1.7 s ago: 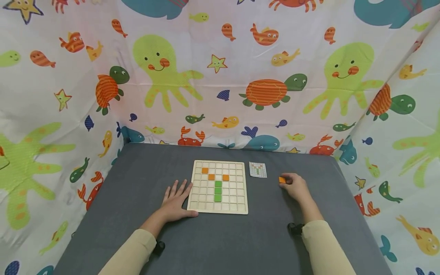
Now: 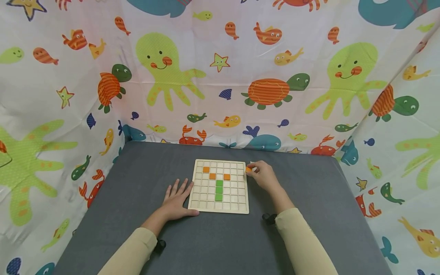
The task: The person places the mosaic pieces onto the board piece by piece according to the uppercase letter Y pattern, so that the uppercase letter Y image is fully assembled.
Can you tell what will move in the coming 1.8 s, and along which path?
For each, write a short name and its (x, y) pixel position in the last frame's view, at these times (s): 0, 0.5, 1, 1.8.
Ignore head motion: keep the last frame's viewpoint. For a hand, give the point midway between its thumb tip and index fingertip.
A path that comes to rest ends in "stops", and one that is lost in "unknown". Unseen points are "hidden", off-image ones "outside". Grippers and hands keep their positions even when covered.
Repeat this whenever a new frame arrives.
orange square mosaic tile: (249, 170) (237, 169) (233, 170) (234, 171)
right hand: (249, 169) (237, 168) (233, 169) (233, 170)

